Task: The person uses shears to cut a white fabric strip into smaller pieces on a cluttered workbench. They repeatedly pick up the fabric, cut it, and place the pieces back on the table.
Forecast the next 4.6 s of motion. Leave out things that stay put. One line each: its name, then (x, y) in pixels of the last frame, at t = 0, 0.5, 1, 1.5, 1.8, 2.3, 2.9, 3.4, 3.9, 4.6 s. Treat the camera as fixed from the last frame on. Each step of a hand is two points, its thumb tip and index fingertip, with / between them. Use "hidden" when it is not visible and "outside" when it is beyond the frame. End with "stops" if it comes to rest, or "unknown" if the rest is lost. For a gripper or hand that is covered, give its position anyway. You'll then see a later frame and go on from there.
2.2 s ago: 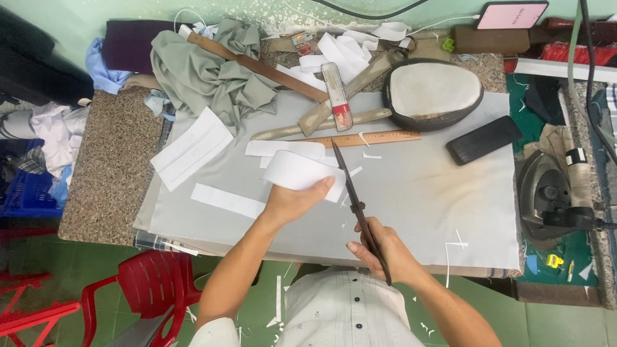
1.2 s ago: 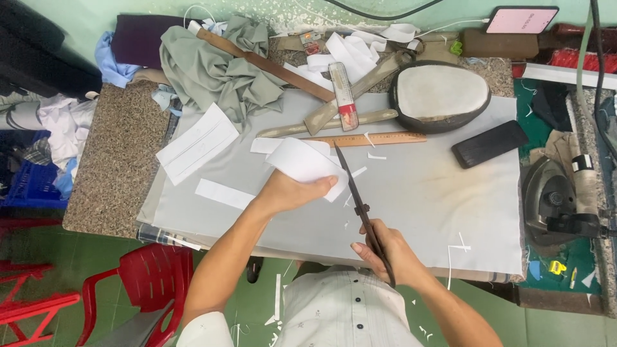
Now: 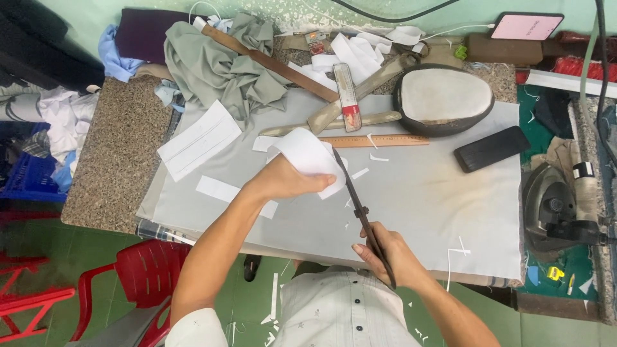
large dark tailor shears: (362, 214) (360, 213) (359, 213) (405, 161) (404, 179) (360, 211) (360, 216) (361, 216) (359, 211) (360, 203)
white fabric strip with rounded corners: (310, 158) (311, 157) (310, 156) (354, 207) (350, 204) (338, 204) (344, 195) stops
left hand: (331, 177)/(331, 166) (328, 179)/(332, 151) (327, 179)/(330, 153) (369, 256)/(359, 241) (361, 220)/(356, 205) (333, 173)/(337, 175) (337, 173)/(336, 188) (337, 174)/(332, 196) (334, 170)/(324, 195) (344, 175)/(325, 200)
right hand: (357, 246)/(363, 242) (356, 246)/(363, 242) (355, 246)/(364, 244) (370, 205)/(383, 191) (363, 217)/(379, 204) (358, 263)/(345, 224) (348, 257)/(361, 253) (346, 253)/(356, 254) (348, 245)/(360, 247) (345, 249)/(351, 233)

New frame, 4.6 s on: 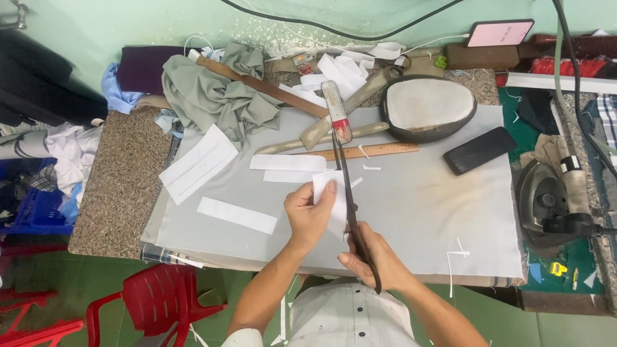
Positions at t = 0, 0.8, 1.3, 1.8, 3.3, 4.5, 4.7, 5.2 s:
white fabric strip with rounded corners: (334, 200) (333, 199) (331, 198) (330, 198) (325, 202) (317, 202) (316, 202) (311, 203)
left hand: (332, 184)/(316, 210) (332, 184)/(315, 210) (329, 185)/(312, 208) (330, 184)/(312, 206) (326, 188)/(323, 197) (321, 191)/(317, 198) (321, 191)/(316, 197) (316, 191)/(312, 197)

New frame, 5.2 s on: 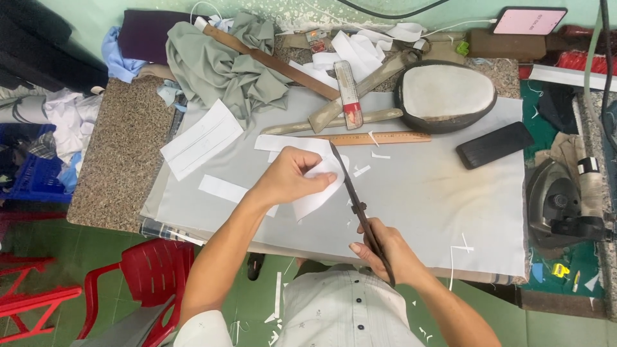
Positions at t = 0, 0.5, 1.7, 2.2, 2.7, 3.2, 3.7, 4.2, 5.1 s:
large dark tailor shears: (359, 210) (355, 211) (352, 211) (352, 211) (361, 183) (360, 182) (377, 170) (387, 174) (397, 202)
white fabric strip with rounded corners: (320, 189) (313, 189) (309, 188) (308, 188) (307, 184) (310, 212) (326, 222) (308, 194) (319, 197)
left hand: (326, 177)/(321, 182) (328, 176)/(291, 169) (325, 176)/(296, 176) (323, 176)/(295, 177) (318, 175)/(316, 178) (314, 208)/(310, 213) (329, 223)/(324, 224) (300, 188)/(312, 193) (325, 230)/(313, 202)
right hand: (354, 248)/(359, 238) (350, 247)/(358, 240) (348, 246)/(356, 240) (348, 246)/(357, 241) (385, 197)/(385, 187) (343, 213)/(359, 197) (345, 211)/(357, 196) (361, 197)/(379, 194) (378, 221)/(396, 228)

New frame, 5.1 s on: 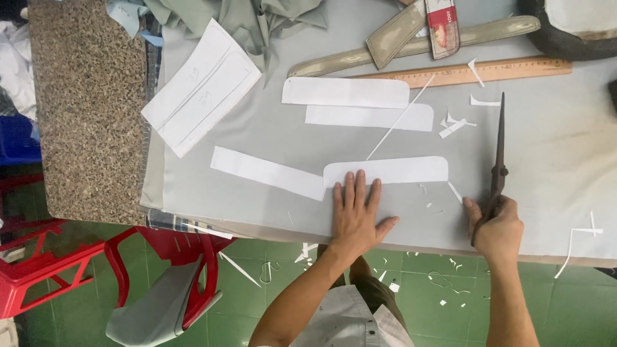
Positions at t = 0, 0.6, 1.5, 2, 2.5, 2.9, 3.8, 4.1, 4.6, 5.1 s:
large dark tailor shears: (498, 173) (497, 173) (471, 240) (443, 252) (444, 257) (459, 259) (440, 274) (442, 268) (459, 238) (509, 198)
white fabric strip with rounded corners: (386, 172) (381, 170) (352, 181) (345, 188) (341, 188) (365, 175) (356, 196) (356, 195) (376, 113) (375, 86)
white rectangular fabric strip: (268, 173) (268, 173) (268, 173) (268, 173) (268, 173) (268, 173) (268, 173) (268, 173) (268, 173) (261, 193)
left hand: (397, 218)/(377, 179) (406, 188)/(410, 146) (387, 211)/(386, 184) (392, 204)/(386, 192) (368, 201)/(374, 186) (365, 185)/(361, 176) (411, 214)/(411, 184) (381, 201)/(374, 168) (353, 112)/(381, 89) (321, 187)/(307, 189)
right hand: (468, 200)/(491, 205) (465, 198)/(493, 200) (457, 277)/(457, 272) (428, 291)/(430, 280) (426, 295)/(428, 285) (436, 293)/(437, 282) (428, 312)/(432, 303) (429, 304)/(431, 297) (434, 275)/(435, 266) (480, 243)/(487, 229)

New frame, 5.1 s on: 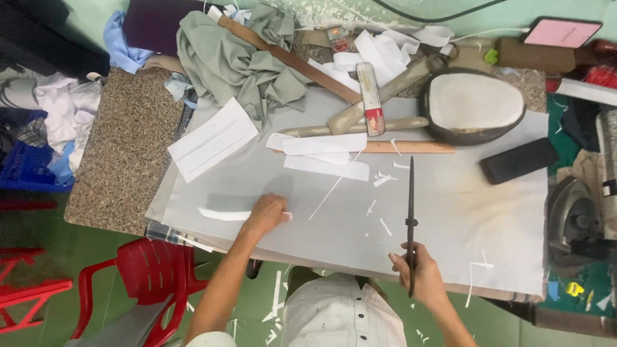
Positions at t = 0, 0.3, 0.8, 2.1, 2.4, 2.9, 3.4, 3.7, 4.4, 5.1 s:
large dark tailor shears: (411, 225) (429, 193) (474, 173) (388, 236) (387, 234) (387, 232) (385, 231) (386, 232) (385, 233) (395, 227)
white rectangular fabric strip: (241, 214) (366, 245) (374, 216) (340, 180) (338, 182) (343, 181) (346, 183) (346, 184) (344, 186) (353, 199)
left hand: (288, 216)/(277, 216) (389, 232)/(378, 234) (340, 232)/(337, 226) (355, 175)/(343, 155) (362, 175)/(354, 153) (364, 174)/(359, 155) (367, 175)/(369, 158) (366, 176)/(369, 159) (363, 179)/(360, 160) (373, 192)/(373, 176)
right hand: (392, 255)/(401, 250) (391, 239)/(408, 220) (422, 207)/(446, 193) (393, 289)/(374, 255) (389, 284)/(374, 257) (388, 281)/(374, 255) (384, 277)/(375, 254) (384, 277)/(374, 256) (384, 275)/(379, 265) (390, 282)/(379, 247)

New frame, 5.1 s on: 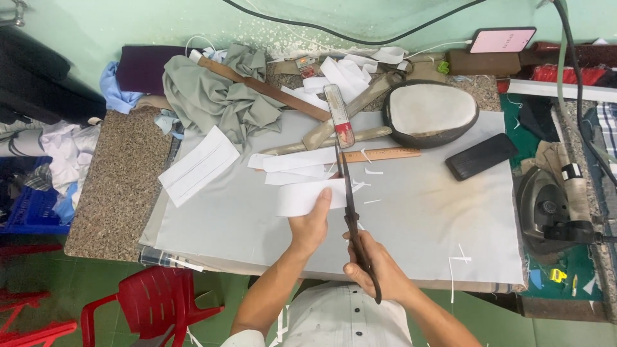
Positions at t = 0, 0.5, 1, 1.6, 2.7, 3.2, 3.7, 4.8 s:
white rectangular fabric strip: (310, 198) (310, 201) (308, 200) (308, 201) (306, 198) (304, 195) (301, 191) (300, 183)
left hand: (328, 190)/(327, 175) (329, 192)/(332, 177) (327, 193)/(327, 181) (327, 194)/(327, 181) (326, 196)/(325, 191) (326, 196)/(323, 196) (325, 195)/(322, 196) (323, 194)/(318, 192)
right hand: (346, 268)/(343, 241) (343, 265)/(345, 248) (343, 265)/(347, 247) (346, 264)/(349, 248) (352, 265)/(355, 251) stops

